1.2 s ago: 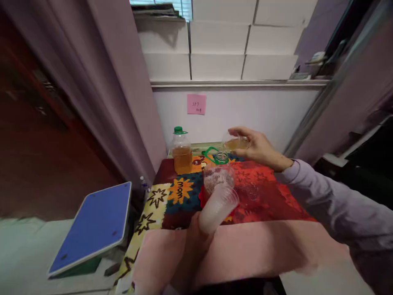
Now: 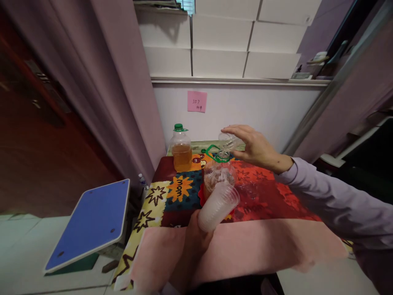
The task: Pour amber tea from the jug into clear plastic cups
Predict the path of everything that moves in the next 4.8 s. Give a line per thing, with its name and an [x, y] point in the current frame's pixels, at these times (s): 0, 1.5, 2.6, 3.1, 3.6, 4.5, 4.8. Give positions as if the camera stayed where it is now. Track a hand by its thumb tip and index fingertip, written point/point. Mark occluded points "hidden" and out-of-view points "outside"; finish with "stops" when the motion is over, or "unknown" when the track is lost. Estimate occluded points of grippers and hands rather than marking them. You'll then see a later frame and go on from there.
stack of clear plastic cups: [217, 207] [190, 190] [185, 166] stops
open tea jug with green handle: [219, 176] [219, 176] [219, 176] [219, 176] [219, 179] [175, 203] [167, 198]
left hand: [210, 229]/[203, 212] [199, 211]/[188, 202] [198, 185]/[184, 178] [210, 202]/[195, 186] [222, 197]/[209, 176] [180, 222]/[168, 197] [173, 216]/[164, 196]
right hand: [231, 149]/[219, 133] [241, 219]/[251, 182] [246, 232]/[244, 222] [241, 212]/[249, 194] [219, 196]/[225, 179] [176, 227]/[191, 194] [171, 228]/[188, 193]

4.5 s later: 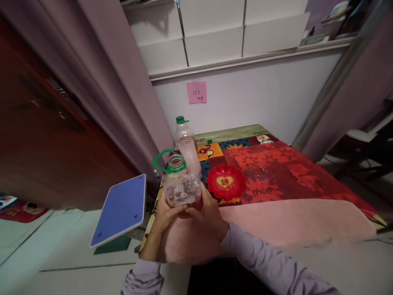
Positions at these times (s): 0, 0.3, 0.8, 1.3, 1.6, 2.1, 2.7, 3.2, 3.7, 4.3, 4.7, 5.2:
left hand: [187, 204]/[175, 184] [180, 200]/[172, 184] [180, 204]/[164, 192] [226, 191]/[207, 176] [209, 167]/[186, 167] [196, 165]/[190, 166] [202, 168]/[197, 167] [200, 168]/[194, 167] unknown
right hand: [185, 209]/[196, 179] [181, 210]/[194, 179] [239, 186]/[240, 178] [256, 186]/[256, 180] [259, 186]/[260, 178] [242, 196]/[236, 187] [247, 195]/[239, 187] [241, 197]/[235, 198] [240, 199]/[236, 190] [240, 198]/[239, 187] [240, 198]/[239, 187] [241, 196]/[237, 195]

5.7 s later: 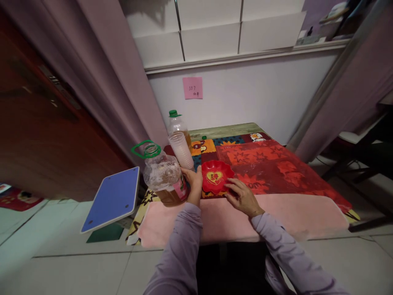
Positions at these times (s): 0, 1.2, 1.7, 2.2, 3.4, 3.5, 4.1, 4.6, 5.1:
left hand: [199, 167]/[179, 165] [220, 193]/[204, 178] [215, 209]/[215, 217] [207, 159]/[218, 184] [199, 148]/[213, 174] [199, 146]/[213, 172] [199, 223]/[195, 231] [197, 226]/[195, 233] [200, 228]/[196, 232]
right hand: [227, 193]/[224, 186] [229, 189]/[229, 179] [227, 202]/[226, 209] [239, 153]/[229, 180] [233, 145]/[229, 171] [233, 143]/[229, 169] [237, 209]/[244, 217] [236, 216]/[241, 213] [216, 166]/[217, 168]

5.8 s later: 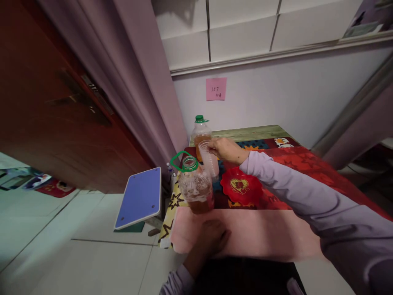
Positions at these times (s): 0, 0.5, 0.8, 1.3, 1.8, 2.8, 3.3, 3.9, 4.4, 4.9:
clear plastic cup: hidden [206, 145] [207, 141] [243, 180] [240, 182] [244, 182] stops
open tea jug with green handle: [196, 187] [196, 187] [196, 187] [196, 187] [196, 187] [196, 184] [205, 199] [207, 202] stops
left hand: [227, 232]/[224, 235] [227, 231]/[224, 234] [227, 230]/[224, 235] [227, 228]/[225, 233] [228, 228]/[225, 235] [203, 199]/[194, 182] [203, 217]/[188, 190] [205, 217]/[189, 193] [207, 219]/[190, 193] [202, 220]/[188, 196]
right hand: [212, 150]/[208, 152] [211, 149]/[209, 150] [213, 141]/[212, 142] [249, 181]/[246, 182] [247, 184]/[242, 180] [200, 211]/[209, 181] [200, 229]/[200, 207] [214, 230]/[210, 192] [213, 218]/[216, 186] [221, 210]/[222, 179]

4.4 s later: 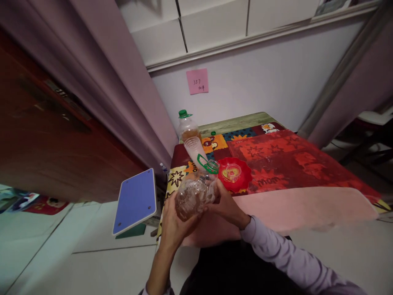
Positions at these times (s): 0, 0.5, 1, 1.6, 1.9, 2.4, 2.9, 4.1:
open tea jug with green handle: [195, 196] [197, 194] [203, 193] [197, 198] [195, 200] stops
left hand: [199, 211]/[180, 189] [195, 214]/[179, 192] [196, 213]/[184, 190] [169, 206]/[178, 197] [166, 207]/[175, 196] [162, 208]/[174, 199] [165, 210]/[173, 201] [167, 207]/[172, 201]
right hand: [202, 209]/[204, 179] [209, 201]/[209, 172] [216, 195]/[216, 172] [217, 190]/[218, 173] [215, 190]/[217, 170] [214, 191]/[215, 172] [215, 190]/[215, 172] [215, 187]/[214, 173]

